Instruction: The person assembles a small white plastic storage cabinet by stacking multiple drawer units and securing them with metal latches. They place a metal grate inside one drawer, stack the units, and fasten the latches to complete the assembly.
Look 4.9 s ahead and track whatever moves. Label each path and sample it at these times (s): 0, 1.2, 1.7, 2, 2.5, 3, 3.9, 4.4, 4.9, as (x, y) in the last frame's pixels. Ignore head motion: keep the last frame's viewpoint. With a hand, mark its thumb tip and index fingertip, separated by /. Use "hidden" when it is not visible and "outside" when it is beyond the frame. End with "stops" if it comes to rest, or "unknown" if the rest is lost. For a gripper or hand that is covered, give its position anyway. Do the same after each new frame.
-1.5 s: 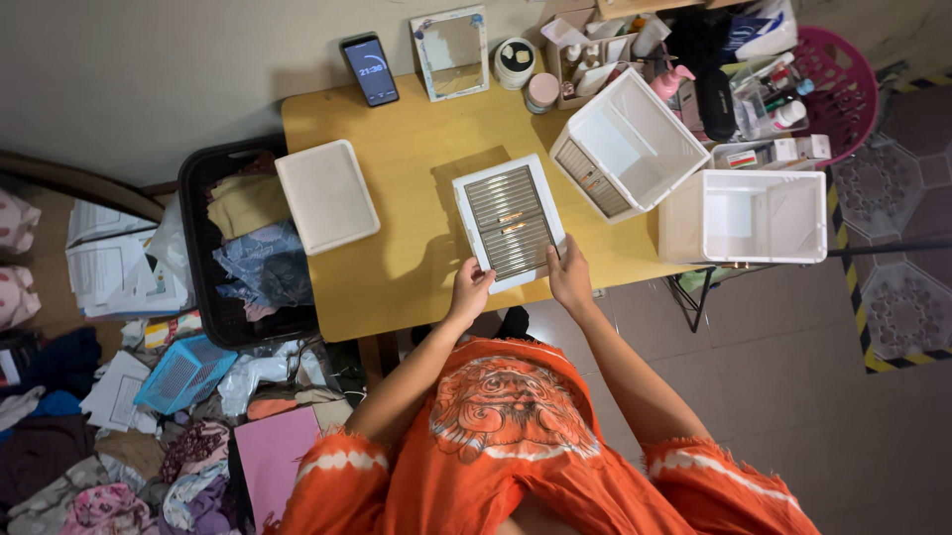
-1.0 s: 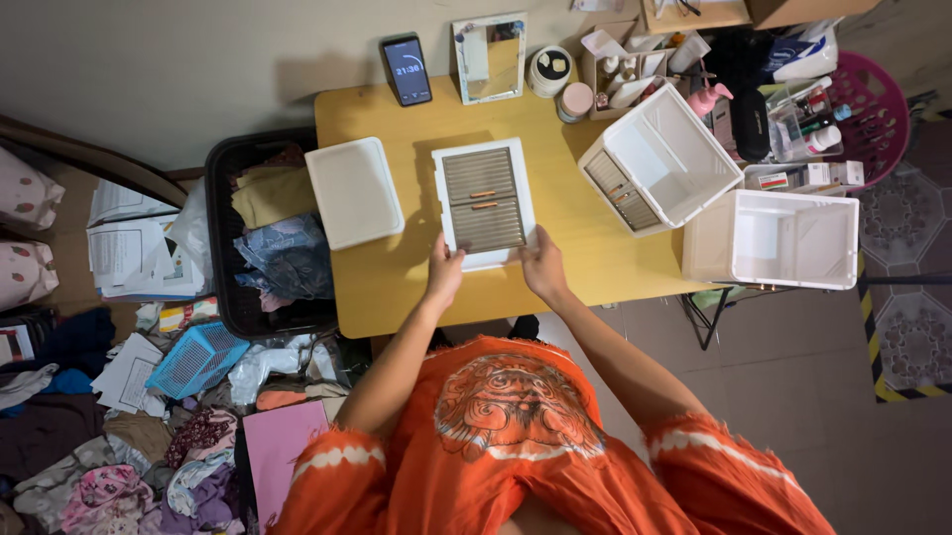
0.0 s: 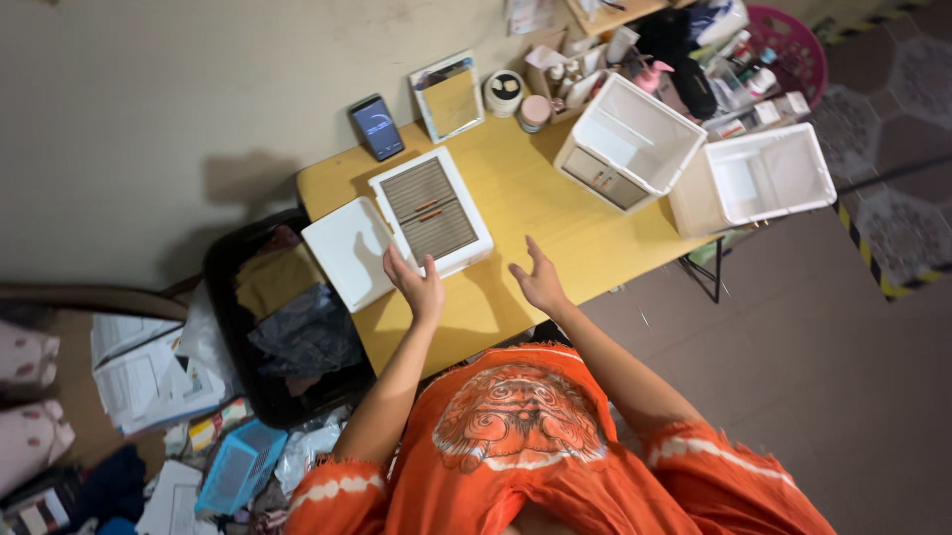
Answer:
white plastic cabinet unit with ribbed doors: (629, 143) (632, 160) (608, 176) (554, 179) (531, 177) (521, 181) stops
white plastic cabinet unit with ribbed doors: (756, 180) (756, 180) (756, 180) (756, 180) (756, 180) (756, 180) (782, 195) (692, 231) (634, 251)
left hand: (428, 258)/(391, 244) (622, 231)/(599, 224) (606, 223)/(583, 223) (575, 217)/(570, 221) (552, 216)/(545, 220) (606, 246)/(597, 241) (739, 227)/(726, 207) (642, 266)/(641, 249) (593, 295)/(587, 279)
right hand: (511, 267)/(530, 236) (681, 189)/(701, 183) (666, 212)/(671, 193) (618, 207)/(620, 183) (594, 202)/(597, 177) (658, 231)/(686, 206) (855, 208)/(854, 208) (774, 240)/(772, 236) (711, 252)/(709, 246)

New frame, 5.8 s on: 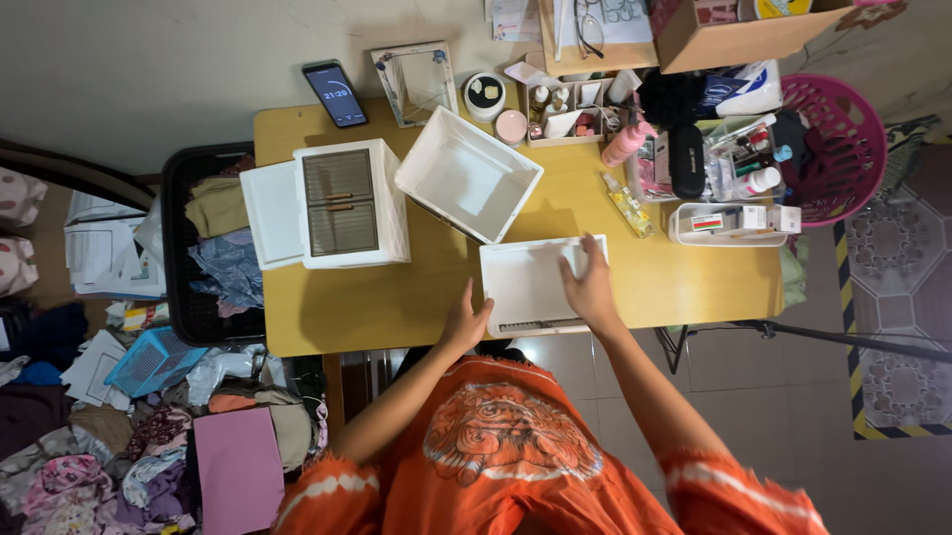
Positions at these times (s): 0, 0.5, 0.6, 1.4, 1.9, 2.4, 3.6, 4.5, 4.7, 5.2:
white plastic cabinet unit with ribbed doors: (469, 175) (490, 184) (492, 184) (497, 150) (561, 179) (597, 226) (587, 269) (583, 273) (577, 281) (569, 283)
white plastic cabinet unit with ribbed doors: (543, 285) (558, 295) (558, 295) (558, 295) (558, 295) (519, 300) (508, 280) (502, 283) hidden hidden
left hand: (492, 301)/(469, 278) (477, 286)/(457, 266) (475, 284)/(457, 265) (455, 272)/(455, 253) (437, 264)/(435, 250) (460, 289)/(459, 276) (504, 305)/(513, 296) (490, 269)/(493, 259) (498, 256)/(492, 227) (497, 255)/(499, 231)
right hand: (561, 259)/(585, 235) (524, 214)/(546, 207) (529, 213)/(546, 205) (554, 189)/(565, 181) (655, 220)/(652, 198) (687, 252)/(684, 232) (664, 276)/(666, 261) (640, 266)/(676, 225) (627, 246)/(655, 207) (605, 248)/(634, 209)

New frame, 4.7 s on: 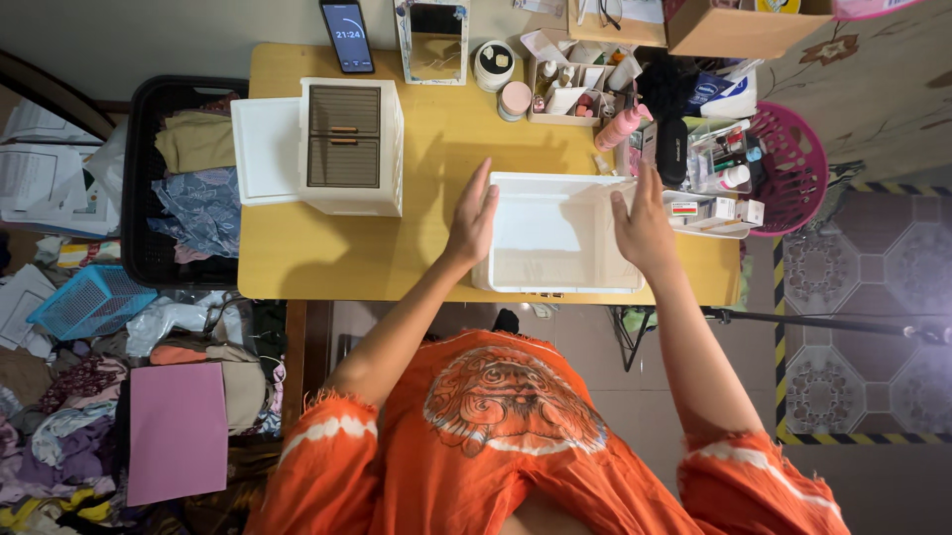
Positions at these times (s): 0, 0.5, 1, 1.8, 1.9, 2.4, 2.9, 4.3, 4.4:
white plastic cabinet unit with ribbed doors: (561, 233) (555, 232) (553, 232) (555, 230) (558, 229) (555, 229) (555, 222) (555, 220) (556, 209)
left hand: (491, 191)/(486, 166) (492, 187)/(496, 164) (492, 191)/(494, 164) (537, 236)/(504, 184) (538, 237)/(505, 184) (541, 238)/(502, 184) (552, 243)/(520, 174) (484, 248)/(482, 211) (483, 238)/(486, 206)
right hand: (615, 197)/(646, 161) (594, 198)/(625, 163) (593, 200)/(626, 163) (582, 230)/(630, 187) (582, 228)/(631, 186) (582, 226)/(628, 185) (566, 221)/(599, 168) (624, 241)/(626, 225) (626, 231)/(627, 217)

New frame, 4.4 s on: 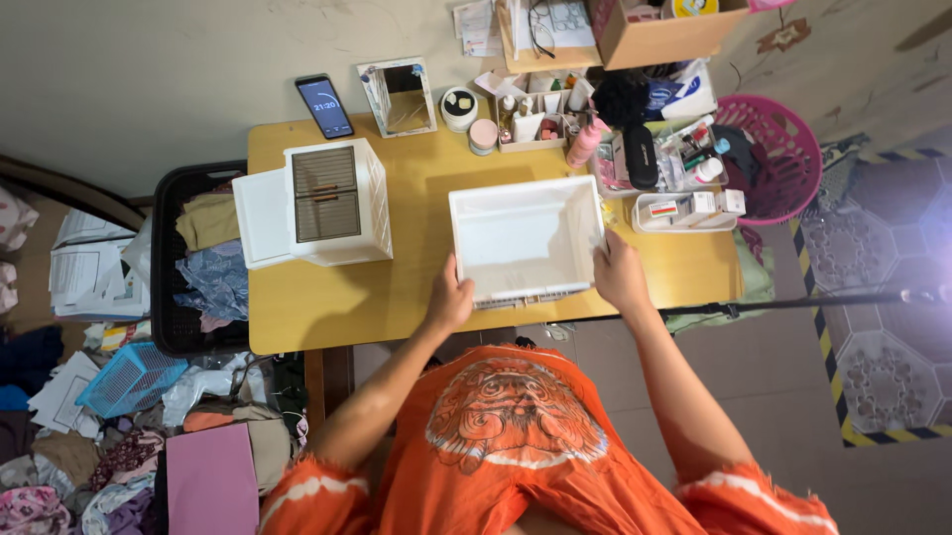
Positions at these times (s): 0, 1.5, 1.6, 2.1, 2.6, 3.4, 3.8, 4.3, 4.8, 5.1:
white plastic cabinet unit with ribbed doors: (528, 241) (517, 197) (516, 198) (517, 198) (518, 199) (513, 200) (509, 198) (514, 185) stops
left hand: (465, 280)/(463, 249) (498, 198)/(471, 152) (498, 200)/(470, 153) (499, 202)/(472, 153) (505, 195)/(475, 140) (508, 214)/(475, 163) (503, 215)/(470, 166) (480, 259)/(444, 222) (402, 276)/(367, 244) (380, 287)/(351, 257)
right hand: (598, 250)/(597, 236) (544, 190)/(576, 150) (542, 193)/(575, 152) (536, 197)/(571, 147) (527, 194)/(554, 136) (514, 225)/(537, 167) (511, 225)/(529, 174) (517, 213)/(527, 170) (475, 248)/(478, 231) (430, 281)/(432, 279)

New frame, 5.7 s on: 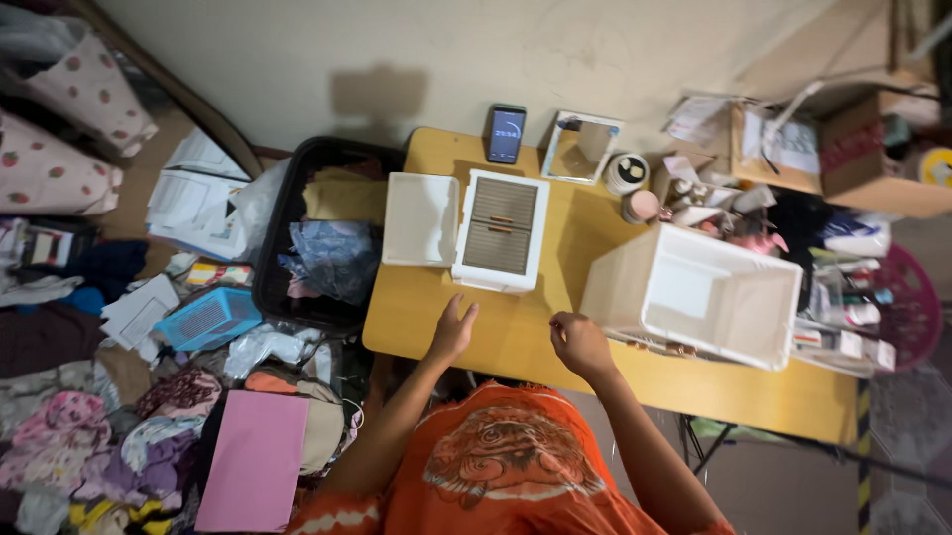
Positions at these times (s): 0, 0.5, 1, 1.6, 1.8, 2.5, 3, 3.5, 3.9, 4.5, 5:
white plastic cabinet unit with ribbed doors: (500, 230) (500, 230) (494, 217) (500, 223) (499, 229) (500, 257) (502, 261) (503, 258) (513, 253) stops
white plastic cabinet unit with ribbed doors: (711, 296) (711, 296) (711, 296) (711, 296) (711, 296) (711, 296) (711, 296) (711, 296) (711, 296) (714, 296) (718, 316)
white plastic cabinet unit with ribbed doors: (610, 293) (610, 293) (610, 293) (610, 293) (610, 293) (610, 293) (610, 293) (610, 293) (610, 293) (630, 345) (629, 359)
left hand: (473, 305)/(460, 294) (444, 274)/(458, 289) (461, 247)/(481, 258) (463, 264)/(467, 251) (448, 260)/(448, 228) (443, 262)/(446, 234) (444, 265)/(447, 236) (462, 261)/(449, 224) (573, 287)/(571, 249) (624, 293)/(626, 290) (635, 315)/(640, 309)
right hand: (553, 328)/(554, 324) (528, 319)/(526, 317) (515, 335)/(518, 327) (522, 321)/(529, 311) (532, 304)/(541, 298) (534, 300)/(555, 290) (541, 297)/(555, 285) (544, 300)/(566, 295) (633, 359)/(644, 361) (760, 376)/(739, 358) (766, 402)/(739, 381)

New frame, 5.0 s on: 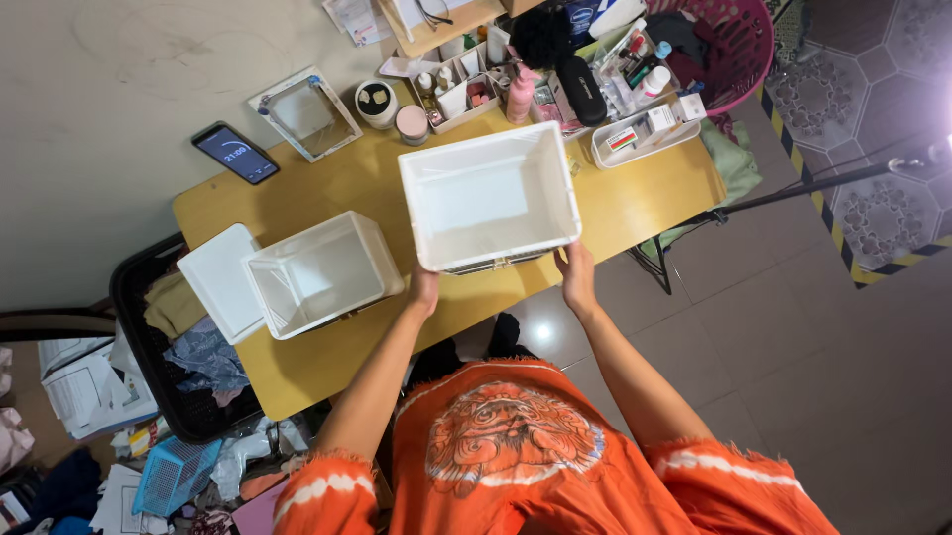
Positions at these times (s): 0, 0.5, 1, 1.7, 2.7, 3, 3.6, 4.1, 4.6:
white plastic cabinet unit with ribbed doors: (321, 275) (321, 275) (321, 275) (321, 275) (299, 266) (297, 267) (289, 269) (392, 208) (573, 131)
white plastic cabinet unit with ribbed doors: (489, 198) (549, 205) (544, 189) stops
white plastic cabinet unit with ribbed doors: (498, 267) hidden hidden (493, 224) stops
left hand: (435, 250)/(442, 237) (481, 240)/(494, 234) (462, 246)/(461, 234) (285, 304)/(273, 284) (234, 296)/(217, 277) (233, 305)/(223, 275) (212, 315)/(212, 278) (244, 281)/(251, 223) (443, 167)/(438, 168)
right hand: (578, 237)/(558, 230) (626, 259)/(603, 251) (603, 286)/(587, 276) (382, 280)/(384, 258) (315, 260)/(310, 237) (320, 263)/(311, 238) (324, 276)/(321, 242) (488, 236)/(490, 189) (711, 161)/(704, 111)

